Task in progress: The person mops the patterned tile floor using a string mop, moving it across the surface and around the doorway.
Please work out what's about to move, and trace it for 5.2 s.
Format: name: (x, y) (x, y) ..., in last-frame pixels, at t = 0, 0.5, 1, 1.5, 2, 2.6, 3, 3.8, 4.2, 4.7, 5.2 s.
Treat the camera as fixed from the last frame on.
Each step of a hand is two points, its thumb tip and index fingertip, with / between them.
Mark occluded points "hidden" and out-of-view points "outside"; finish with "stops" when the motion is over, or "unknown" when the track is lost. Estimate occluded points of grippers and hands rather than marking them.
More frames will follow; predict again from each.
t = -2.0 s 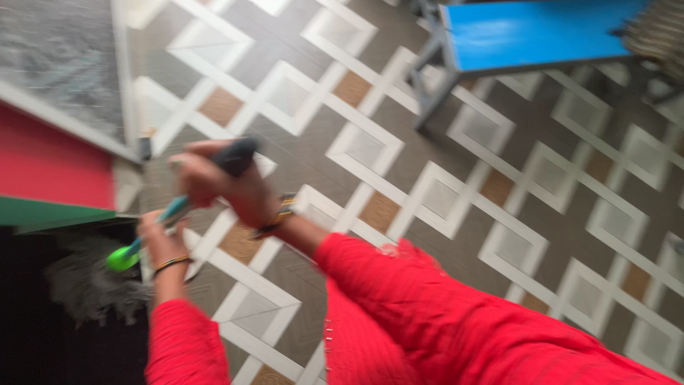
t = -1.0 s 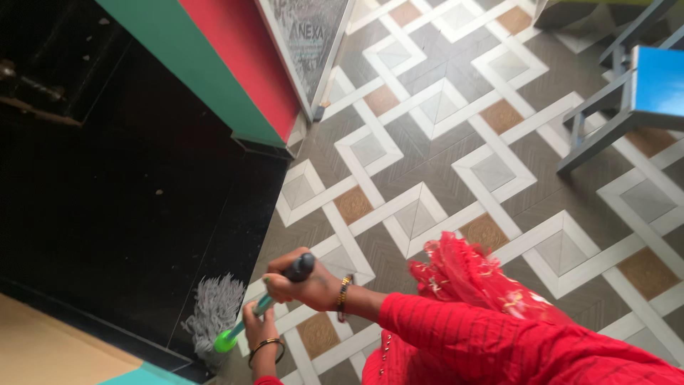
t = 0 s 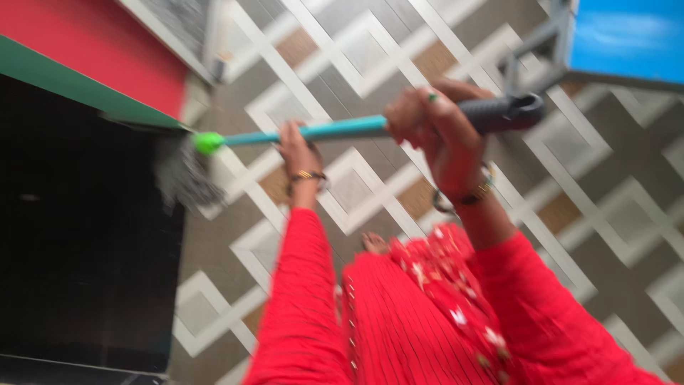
string mop with teal handle: (289, 135) (295, 247) outside outside outside (361, 193) (344, 270) outside outside (414, 304) (357, 359)
left hand: (305, 142)/(303, 126) (313, 225)/(298, 217) (244, 350)/(232, 346) outside (221, 368)/(207, 370) (360, 181)/(353, 168) (355, 232)/(339, 224) outside (292, 368)/(281, 366) (415, 262)/(412, 250) (390, 313)/(376, 300)
right hand: (431, 93)/(427, 135) (431, 221)/(438, 250) outside outside outside (530, 208)/(506, 233) (523, 277)/(514, 293) outside outside outside (572, 337)/(570, 364)

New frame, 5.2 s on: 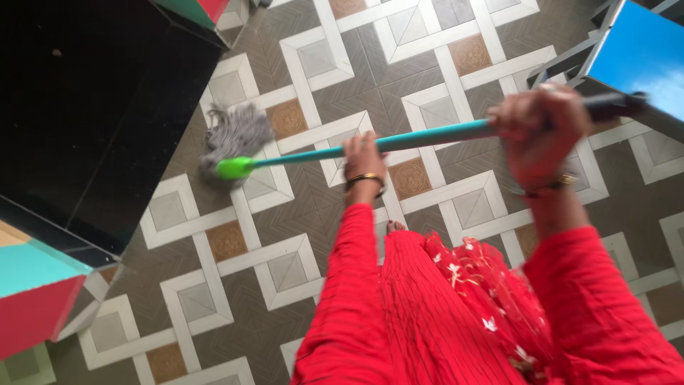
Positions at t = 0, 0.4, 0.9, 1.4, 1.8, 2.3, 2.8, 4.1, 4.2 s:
string mop with teal handle: (353, 150) (204, 239) (173, 266) (310, 169) (465, 111) (465, 140) (257, 263) (453, 193) (522, 169)
left hand: (386, 153)/(378, 137) (235, 233)/(216, 227) (195, 258)/(171, 260) (322, 156)/(294, 148) (467, 124)/(453, 103) (484, 140)/(460, 127) (275, 236)/(258, 238) (484, 179)/(458, 163) (560, 173)/(539, 144)
right hand: (560, 88)/(546, 127) (242, 170)/(245, 185) (155, 216)/(168, 234) (401, 55)/(402, 83) outside outside (294, 175)/(298, 200) outside outside

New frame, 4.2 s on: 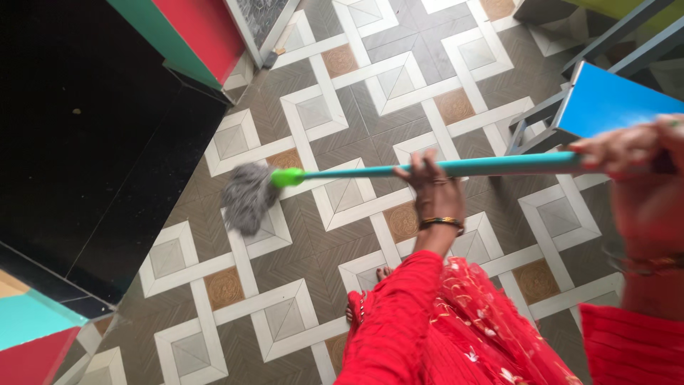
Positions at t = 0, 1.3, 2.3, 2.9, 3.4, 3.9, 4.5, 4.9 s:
string mop with teal handle: (411, 170) (199, 310) (234, 167) (142, 132) (206, 56) (93, 158) (135, 124) (121, 104)
left hand: (454, 173)/(427, 148) (242, 277)/(229, 279) (269, 161)/(254, 156) (176, 145)/(158, 147) (230, 43)/(216, 47) (130, 169)/(109, 185) (172, 141)/(154, 154) (152, 122)/(140, 131)
right hand: (659, 134)/(638, 179) (224, 222)/(231, 239) (275, 66)/(285, 80) (133, 34)/(150, 39) outside (70, 80)/(80, 94) (117, 43)/(121, 56) (90, 19)/(100, 29)

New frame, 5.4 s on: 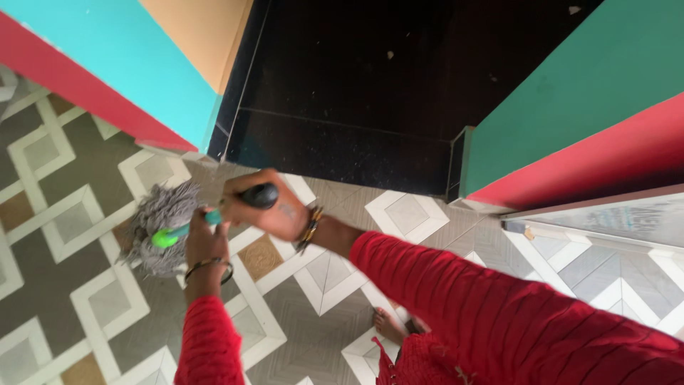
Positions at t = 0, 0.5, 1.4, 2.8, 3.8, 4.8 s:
string mop with teal handle: (201, 222) (275, 240) (216, 246) (183, 256) (279, 295) (240, 261)
left hand: (228, 217)/(213, 209) (307, 238)/(289, 229) (230, 248)/(222, 239) (204, 254)/(193, 244) (284, 293)/(267, 280) (255, 256)/(238, 250)
right hand: (231, 210)/(239, 214) (346, 223)/(356, 237) (254, 228)/(252, 233) (198, 233)/(200, 242) (299, 322)/(316, 329) (281, 198)/(284, 216)

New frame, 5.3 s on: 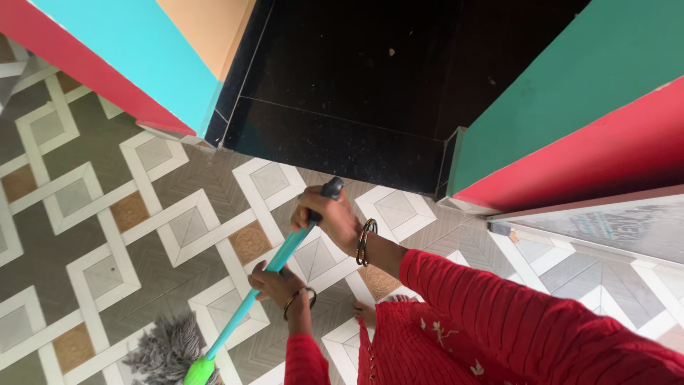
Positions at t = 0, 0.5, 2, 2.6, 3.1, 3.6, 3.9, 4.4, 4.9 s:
string mop with teal handle: (265, 276) (277, 203) (270, 248) (239, 272) (396, 246) (418, 249) (310, 257) (276, 280) (478, 260)
left hand: (284, 265)/(267, 265) (295, 202)/(284, 191) (295, 252)/(284, 242) (260, 274)/(246, 265) (427, 244)/(407, 225) (447, 244)/(439, 222) (338, 280)/(336, 260) (294, 272)/(273, 266) (521, 260)/(498, 244)
right hand: (302, 201)/(307, 216) (342, 144)/(344, 156) (343, 216)/(337, 224) (290, 238)/(289, 248) (503, 233)/(499, 233) (577, 203)/(571, 213) (390, 251)/(386, 247) (320, 264)/(317, 271) outside

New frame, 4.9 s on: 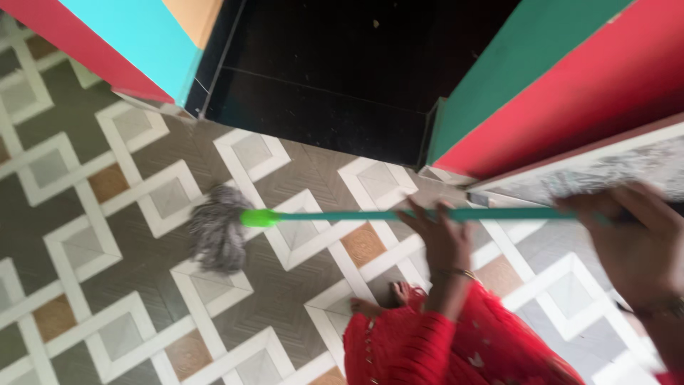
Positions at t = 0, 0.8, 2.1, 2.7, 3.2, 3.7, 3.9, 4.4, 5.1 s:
string mop with teal handle: (422, 215) (233, 190) (321, 166) (371, 179) (557, 205) (547, 201) (608, 207) outside (432, 252)
left hand: (467, 217)/(446, 202) (258, 194)/(242, 179) (330, 171)/(325, 168) (378, 188)/(365, 176) (552, 221)/(530, 206) (530, 209)/(514, 194) (598, 216)/(579, 195) outside (413, 245)/(404, 239)
right hand: (615, 199)/(608, 216) (260, 175)/(258, 184) (450, 179)/(441, 186) (439, 175)/(433, 182) outside outside outside outside (524, 254)/(521, 268)

